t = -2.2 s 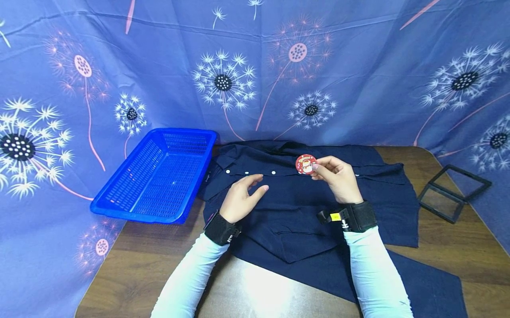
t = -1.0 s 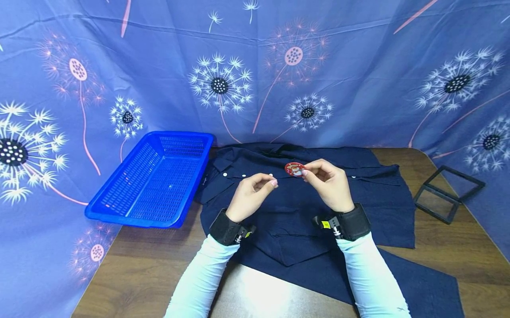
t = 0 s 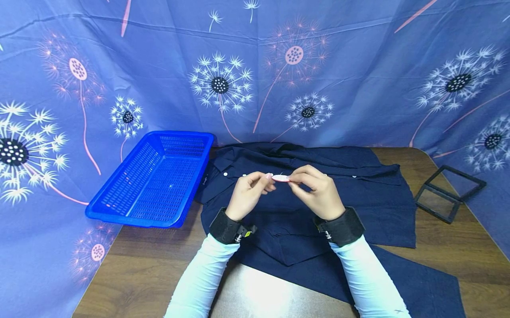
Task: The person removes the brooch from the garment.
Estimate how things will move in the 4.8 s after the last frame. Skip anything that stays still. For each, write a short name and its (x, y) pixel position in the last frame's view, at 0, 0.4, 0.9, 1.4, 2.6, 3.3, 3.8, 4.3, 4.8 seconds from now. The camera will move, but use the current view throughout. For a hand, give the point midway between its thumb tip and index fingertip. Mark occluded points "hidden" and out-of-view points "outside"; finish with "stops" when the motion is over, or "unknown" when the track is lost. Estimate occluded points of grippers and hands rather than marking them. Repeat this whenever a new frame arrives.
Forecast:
right hand: (295, 182) (291, 186) (288, 187) (288, 185) (293, 168) (289, 174) (287, 178) stops

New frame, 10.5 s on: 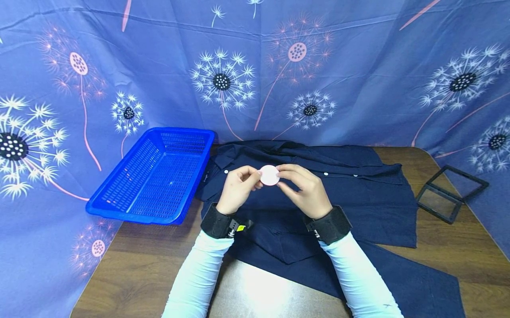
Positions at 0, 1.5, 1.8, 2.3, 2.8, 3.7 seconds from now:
round red badge brooch: (269, 175) (281, 170) (294, 165) (324, 160) (366, 165) (411, 184)
left hand: (266, 176) (269, 171) (264, 173) (259, 176) (253, 185) (251, 203)
right hand: (282, 181) (295, 172) (308, 167) (340, 160) (382, 166) (430, 185)

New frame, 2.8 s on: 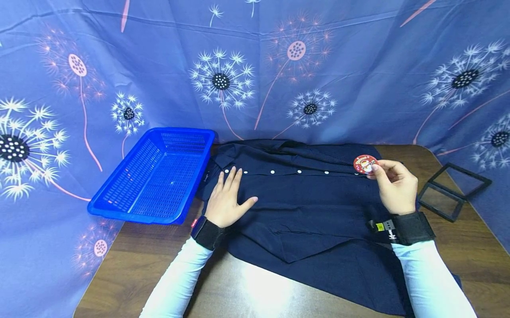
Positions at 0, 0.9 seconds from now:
round red badge brooch: (366, 164) (412, 183)
left hand: (253, 184) (251, 203)
right hand: (382, 165) (431, 184)

